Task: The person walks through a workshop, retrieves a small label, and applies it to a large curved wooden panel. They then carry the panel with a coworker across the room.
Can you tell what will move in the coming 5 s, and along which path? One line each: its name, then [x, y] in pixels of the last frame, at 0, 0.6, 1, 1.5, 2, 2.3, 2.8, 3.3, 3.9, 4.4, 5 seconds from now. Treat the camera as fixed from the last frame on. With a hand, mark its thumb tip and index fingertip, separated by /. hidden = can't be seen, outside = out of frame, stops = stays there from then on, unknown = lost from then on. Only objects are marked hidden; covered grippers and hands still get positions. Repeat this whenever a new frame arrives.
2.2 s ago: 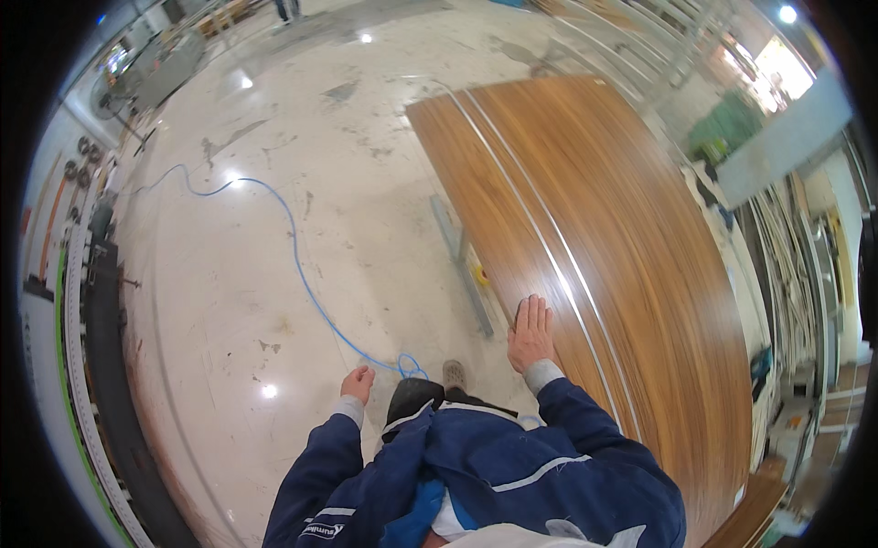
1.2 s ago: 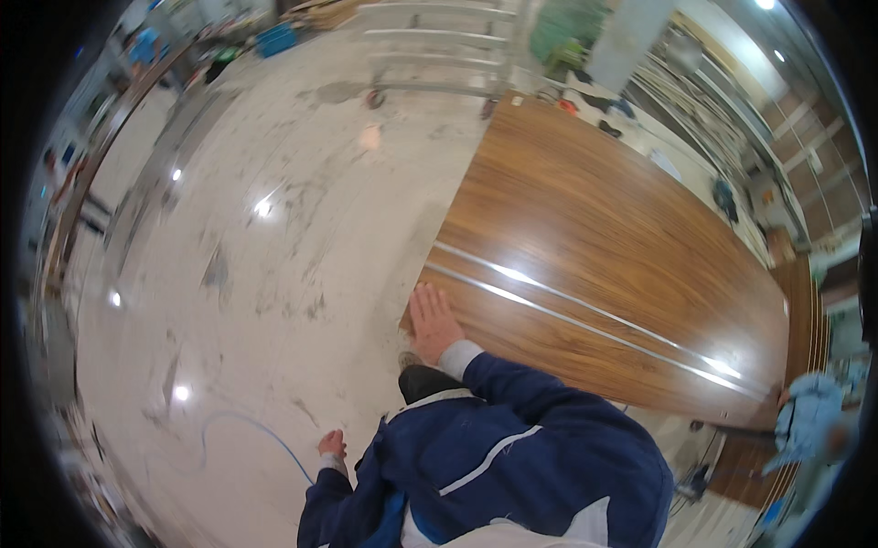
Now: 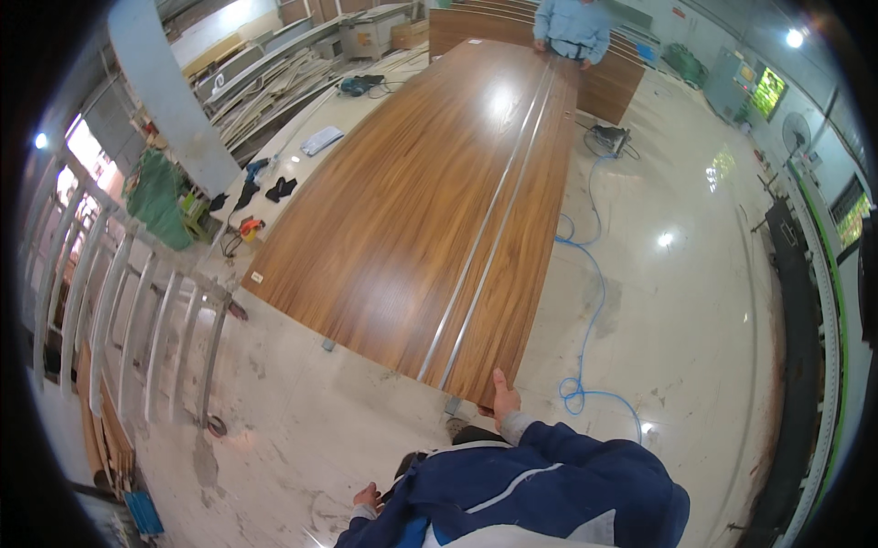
large wood-grain door panel with two silver stripes: [428, 212] [429, 177] [433, 172] [441, 179] [519, 213] [581, 246] [617, 292] [650, 337] [677, 415] [701, 388] [681, 445]
left hand: [362, 475]/[366, 480] [240, 292]/[260, 298] [241, 281]/[257, 285] [251, 286]/[263, 286] [279, 313]/[295, 308] [323, 345]/[338, 338] [362, 415]/[376, 404] [382, 496]/[395, 482] [424, 493]/[426, 484] [434, 506]/[442, 497] [414, 511]/[427, 503]
right hand: [497, 370]/[494, 381] [521, 379]/[515, 389] [527, 379]/[526, 394] [540, 374]/[539, 395] [604, 407]/[595, 422] [648, 429]/[634, 443] [673, 471]/[662, 482] [670, 499]/[655, 506] [677, 525]/[656, 535] [674, 542]/outside outside

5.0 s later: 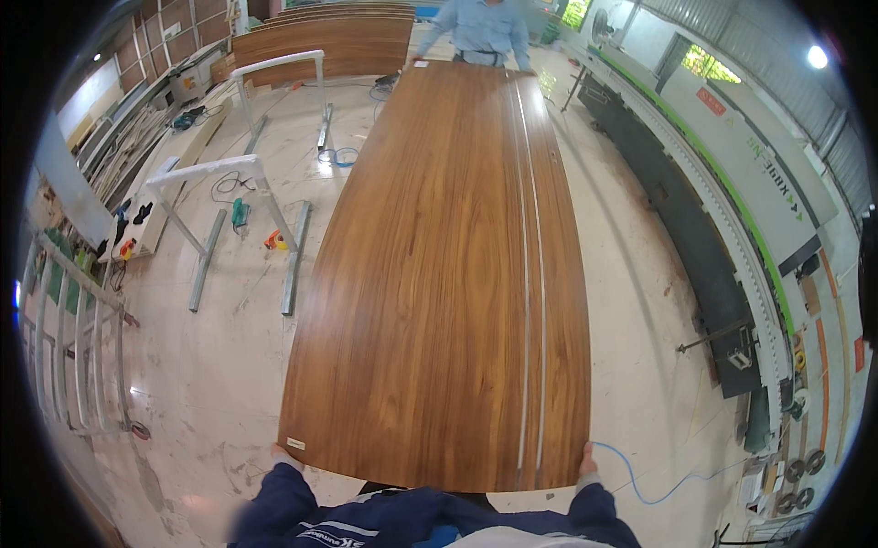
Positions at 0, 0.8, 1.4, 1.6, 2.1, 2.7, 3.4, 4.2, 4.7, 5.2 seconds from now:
large wood-grain door panel with two silver stripes: [450, 253] [461, 329] [452, 377] [436, 392] [400, 456] [381, 497] outside outside outside outside
left hand: [273, 440]/[286, 433] [234, 413]/[249, 411] [203, 385]/[217, 388] [201, 359]/[214, 365] [221, 346]/[233, 353] [224, 326]/[236, 335] [279, 320]/[290, 331] [406, 361]/[411, 373] [517, 422]/[510, 427] [633, 438]/[622, 441]
right hand: [588, 439]/[578, 457] [522, 536]/[514, 547] outside outside outside outside outside outside outside outside

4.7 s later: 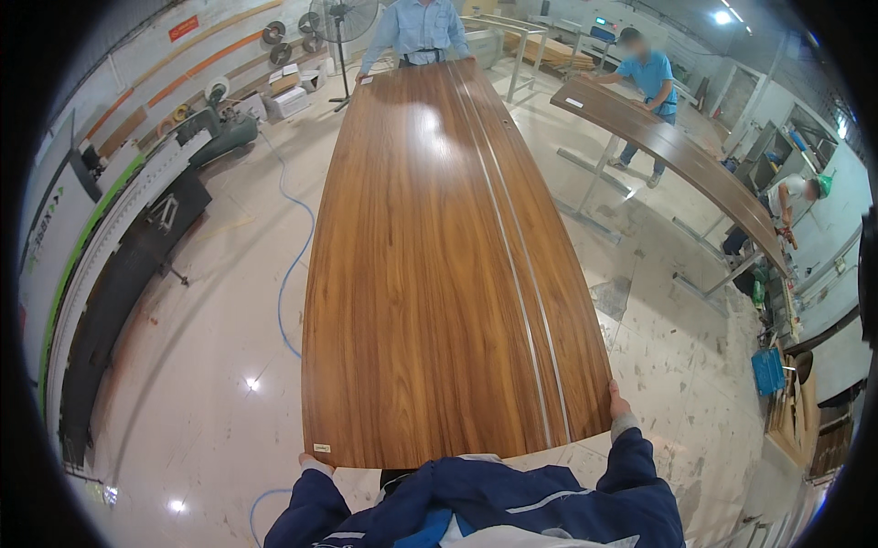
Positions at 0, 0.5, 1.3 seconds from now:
large wood-grain door panel with two silver stripes: [439, 247] [410, 182] [406, 122]
left hand: [302, 452]/[314, 449] [254, 329]/[265, 333] [259, 210]/[270, 216]
right hand: [607, 380]/[610, 400] [541, 332]/[549, 362] [482, 194]/[475, 221]

